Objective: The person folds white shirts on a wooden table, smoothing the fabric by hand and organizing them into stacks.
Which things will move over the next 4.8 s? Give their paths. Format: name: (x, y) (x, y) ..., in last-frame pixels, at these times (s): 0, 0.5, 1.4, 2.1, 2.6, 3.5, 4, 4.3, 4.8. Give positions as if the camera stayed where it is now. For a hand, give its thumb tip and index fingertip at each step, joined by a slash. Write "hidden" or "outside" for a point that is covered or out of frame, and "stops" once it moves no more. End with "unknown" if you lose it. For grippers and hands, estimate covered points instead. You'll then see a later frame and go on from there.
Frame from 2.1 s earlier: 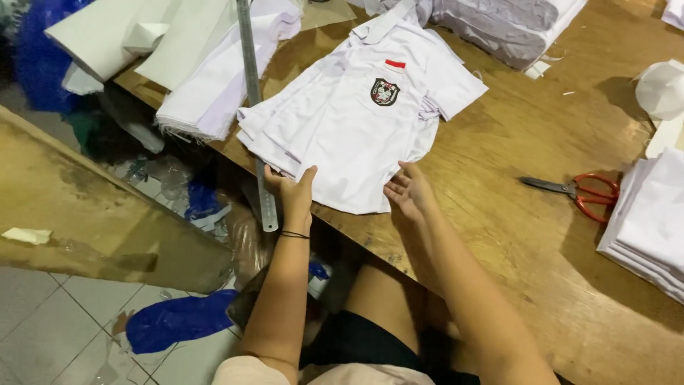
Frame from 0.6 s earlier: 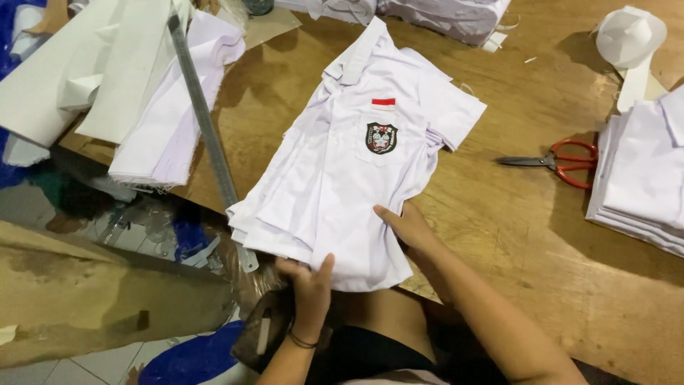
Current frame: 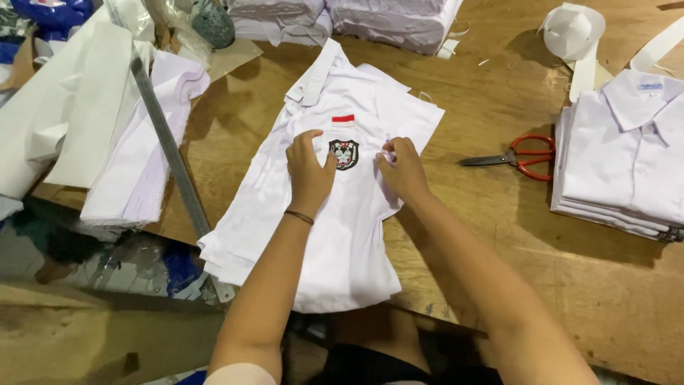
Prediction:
white short-sleeved shirt with badge: (344, 187) (347, 189) (354, 190) (460, 208) (624, 291) outside outside (669, 331) (674, 343)
left hand: (330, 156)/(320, 134) (307, 142)/(302, 142) (434, 244)/(433, 238) (436, 159)/(438, 112) (577, 175)/outside (619, 234)/(603, 233) (515, 305)/(512, 271) (492, 285)/(503, 285) (582, 335)/(585, 278)
right hand: (379, 156)/(386, 150) (376, 149)/(382, 148) (394, 188)/(408, 148) (572, 158)/(557, 146) outside outside outside outside outside

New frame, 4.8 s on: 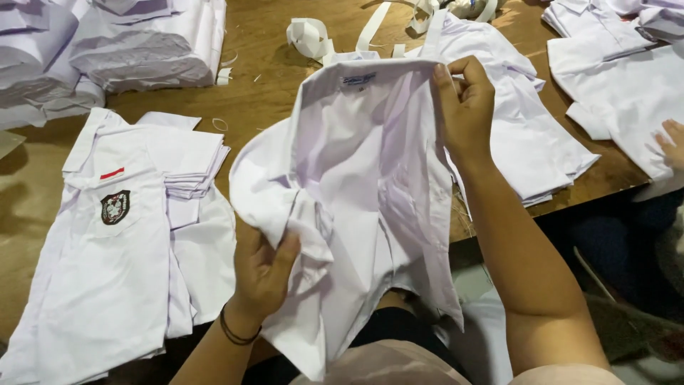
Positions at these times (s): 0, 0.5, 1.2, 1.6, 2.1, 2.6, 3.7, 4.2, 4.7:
white short-sleeved shirt with badge: (353, 209) (332, 238) (336, 236) (337, 227) (336, 238) (323, 236) (299, 229) (272, 206) (254, 223)
left hand: (293, 233)/(275, 195) (310, 225)/(291, 199) (314, 199)/(300, 178) (316, 193)/(305, 157) (320, 222)/(322, 193) (251, 182)/(264, 163) (259, 154)/(265, 151) (183, 126)/(183, 141) (111, 162)/(93, 193)
right hand: (440, 65)/(446, 84) (383, 164)/(389, 161) (381, 220)/(390, 203) (391, 196)/(408, 182) (358, 232)/(363, 215) (364, 230)/(365, 214) (373, 269)/(367, 255) (379, 233)/(392, 248) (431, 219)/(441, 223)

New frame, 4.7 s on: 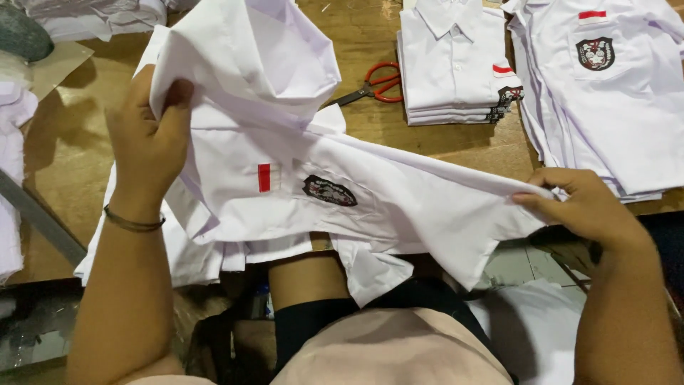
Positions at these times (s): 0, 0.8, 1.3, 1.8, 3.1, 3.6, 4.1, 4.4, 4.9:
white short-sleeved shirt with badge: (321, 176) (352, 205) (359, 203) (351, 272) (367, 208) (374, 208) stops
left hand: (182, 88)/(163, 121) (242, 161)/(238, 169) (180, 169)/(178, 169) (107, 286)/(26, 325) (217, 241)/(242, 213) (365, 173)/(369, 153) (350, 220)/(345, 190) (350, 230)/(347, 207) (349, 234)/(344, 208)
right hand: (511, 201)/(523, 207) (472, 184)/(485, 189) (579, 158)/(580, 193) (645, 152)/(656, 146) (510, 164)/(515, 142) (374, 183)/(378, 161) (497, 171)/(515, 152) (359, 188)/(363, 162) (468, 158)/(484, 139)

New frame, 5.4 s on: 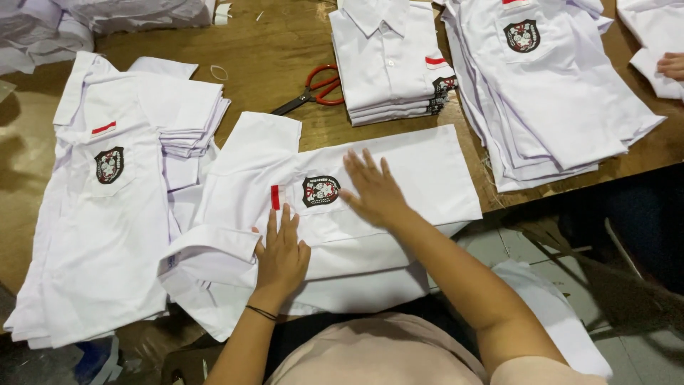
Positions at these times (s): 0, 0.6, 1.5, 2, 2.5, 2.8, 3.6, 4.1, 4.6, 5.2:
left hand: (301, 242)/(296, 217) (303, 242)/(298, 218) (303, 242)/(300, 216) (301, 243)/(297, 217) (303, 242)/(300, 217) (311, 243)/(302, 222) (294, 160)/(279, 146) (238, 142)/(229, 143) (234, 138)/(223, 135) (290, 186)/(281, 162)
right hand: (336, 190)/(345, 160) (431, 149)/(446, 124) (442, 166)/(461, 142) (299, 196)/(306, 165) (398, 153)/(411, 128) (417, 153)/(431, 129) stops

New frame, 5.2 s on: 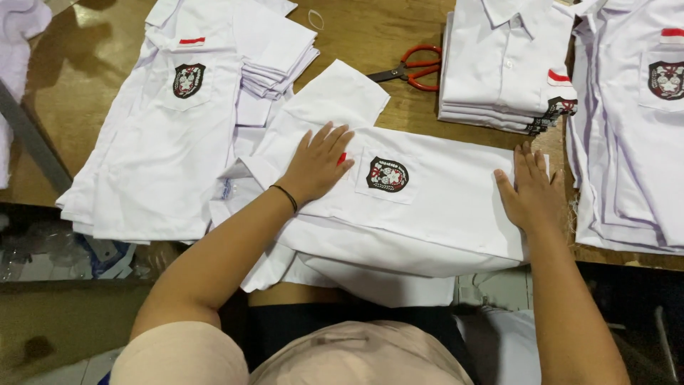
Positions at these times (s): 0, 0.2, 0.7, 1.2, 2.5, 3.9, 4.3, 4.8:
white short-sleeved shirt with badge: (379, 195) (379, 196) (381, 197) (363, 201) stops
left hand: (351, 161)/(350, 132) (326, 168)/(317, 134) (273, 180)/(266, 182) (260, 188)/(263, 157) (205, 177)/(199, 184) (267, 146)/(257, 147) (272, 150)/(264, 145) (266, 227)/(260, 219)
right hand: (500, 170)/(519, 148) (498, 171)/(517, 148) (498, 172)/(519, 148) (408, 182)/(404, 165) (320, 204)/(308, 179) (304, 218)/(299, 181) (319, 237)/(320, 192) (319, 236)/(318, 194)

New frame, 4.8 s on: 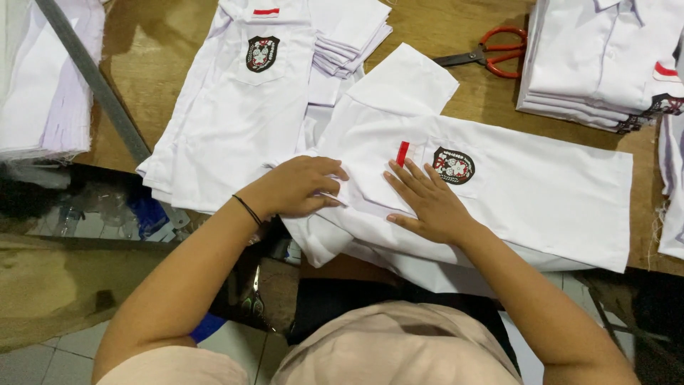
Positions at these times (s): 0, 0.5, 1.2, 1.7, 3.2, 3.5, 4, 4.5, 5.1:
left hand: (339, 206)/(332, 198) (365, 171)/(355, 171) (394, 157)/(384, 122) (389, 150)/(377, 118) (391, 148)/(378, 119) (391, 147)/(379, 119) (389, 147)/(377, 118) (391, 146)/(378, 118) (473, 170)/(476, 141)
right hand: (387, 220)/(386, 177) (389, 219)/(377, 192) (410, 196)/(398, 170) (411, 157)/(423, 128) (559, 159)/(577, 139) (601, 164)/(628, 146) (415, 179)/(431, 144) (567, 207)/(588, 184) (470, 170)/(474, 142)

